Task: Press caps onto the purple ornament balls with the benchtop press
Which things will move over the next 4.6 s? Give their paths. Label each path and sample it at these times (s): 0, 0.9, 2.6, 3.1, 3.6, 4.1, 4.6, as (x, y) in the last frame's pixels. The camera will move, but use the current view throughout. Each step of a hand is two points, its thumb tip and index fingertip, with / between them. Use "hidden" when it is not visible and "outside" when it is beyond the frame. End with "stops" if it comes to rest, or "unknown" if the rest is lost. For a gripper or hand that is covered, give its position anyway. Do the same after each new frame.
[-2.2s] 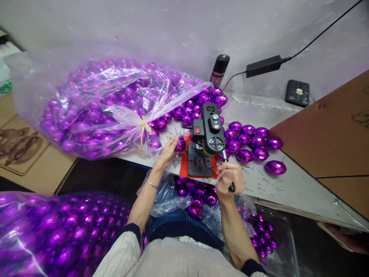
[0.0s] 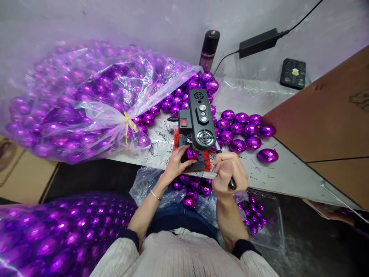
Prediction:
black press lever handle: (229, 176) (218, 179) (224, 177) stops
purple ornament ball: hidden hidden hidden hidden (181, 157) (184, 150) (192, 153)
right hand: (221, 162)/(212, 173) (214, 174)/(205, 175) (218, 166)/(208, 172) (220, 166)/(209, 173) (219, 166)/(209, 174) stops

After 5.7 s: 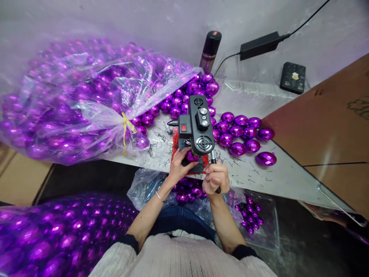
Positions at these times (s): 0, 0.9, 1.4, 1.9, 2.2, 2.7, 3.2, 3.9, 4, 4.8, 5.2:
black press lever handle: (217, 182) (230, 180) (222, 183) (222, 182) (224, 182) (226, 182) (225, 182) (224, 183) (225, 184) (217, 183) (216, 181)
purple ornament ball: (193, 156) (195, 171) hidden hidden hidden hidden hidden hidden hidden hidden hidden
purple ornament ball: hidden hidden hidden hidden (176, 148) (177, 154) (188, 153) (191, 155) stops
left hand: (198, 162)/(192, 150) (195, 181)/(196, 168) (154, 122)/(149, 112) unknown
right hand: (214, 178)/(204, 179) (223, 166)/(212, 176) (217, 172)/(208, 179) (217, 172)/(207, 179) (219, 171)/(208, 178) (220, 170)/(210, 178) (218, 170)/(209, 178) (217, 171)/(208, 178) (217, 172)/(208, 178) (215, 178)/(204, 178) (216, 178)/(204, 178)

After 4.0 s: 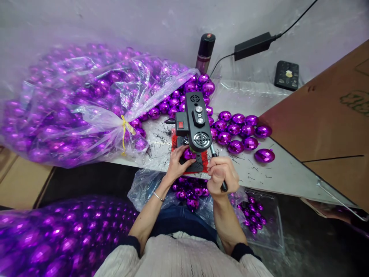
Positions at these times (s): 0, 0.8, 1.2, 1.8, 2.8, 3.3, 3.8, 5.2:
black press lever handle: (222, 179) (215, 179) (214, 178) (223, 176) (222, 171) stops
purple ornament ball: (190, 155) (191, 155) (191, 154) (192, 168) hidden hidden hidden hidden
purple ornament ball: (264, 156) (264, 156) (264, 156) (264, 156) (264, 156) (264, 156) (296, 188) hidden
purple ornament ball: (263, 132) (263, 132) (263, 132) (263, 132) (263, 132) (263, 132) (263, 132) (229, 117)
left hand: (195, 160)/(190, 147) (196, 160)/(190, 148) (197, 160)/(191, 147) (198, 179)/(192, 162) unknown
right hand: (214, 168)/(206, 175) (213, 174)/(202, 176) (214, 175)/(203, 176) (212, 166)/(206, 170) (209, 141)/(232, 125) (195, 124)/(209, 108) (298, 175)/(330, 176) (223, 115)/(232, 108)

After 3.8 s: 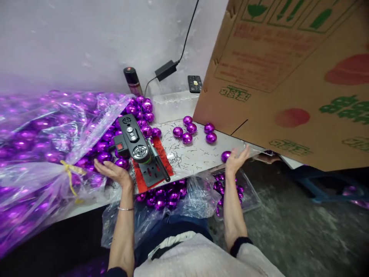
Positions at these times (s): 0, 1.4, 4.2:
purple ornament ball: (211, 138) (172, 125) hidden
left hand: (104, 163)/(95, 159) (180, 156)/(181, 141) (99, 159)/(89, 154)
right hand: (229, 147)/(244, 139) (169, 124)/(174, 116) unknown

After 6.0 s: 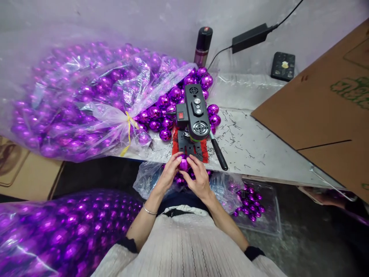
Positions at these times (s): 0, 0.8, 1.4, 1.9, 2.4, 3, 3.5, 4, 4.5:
black press lever handle: (220, 155) (220, 155) (220, 155) (220, 155) (213, 164) (212, 164) (220, 161) (216, 162) (221, 160)
purple ornament ball: (184, 162) (186, 146) (187, 147) (191, 147) (191, 147) (192, 147) (194, 164) hidden hidden
purple ornament ball: (165, 135) (165, 135) (165, 135) (165, 135) (165, 135) (165, 135) (165, 135) (166, 134) (185, 147)
left hand: (183, 158)/(184, 153) (191, 149)/(182, 142) (192, 152)/(185, 143) (196, 153)/(190, 143) (196, 154)/(190, 141) (195, 153)/(190, 140) (196, 175)/(188, 152) (172, 134)/(164, 128) (190, 151)/(181, 140)
right hand: (183, 170)/(188, 157) (191, 179)/(186, 176) (200, 176)/(196, 173) (216, 169)/(233, 156) (208, 158)/(203, 162) (208, 159)/(202, 162) (213, 151)/(208, 161) (210, 154)/(205, 161) (213, 149)/(208, 159)

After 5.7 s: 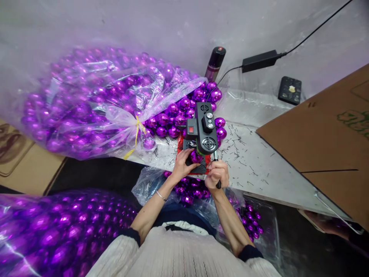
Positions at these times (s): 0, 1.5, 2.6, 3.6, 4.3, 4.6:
black press lever handle: (217, 178) (229, 176) (226, 178) (213, 179) (223, 177) (223, 178)
purple ornament ball: (174, 132) (181, 150) (196, 158) (195, 158) hidden hidden
left hand: (200, 164)/(194, 150) (183, 151)/(179, 142) (200, 163)/(194, 150) (199, 164)/(193, 150) (191, 185)/(186, 163) (179, 138)/(174, 129)
right hand: (214, 174)/(207, 175) (221, 164)/(213, 174) (219, 167)/(212, 174) (214, 173)/(205, 175) (218, 168)/(210, 174) (218, 169)/(210, 174)

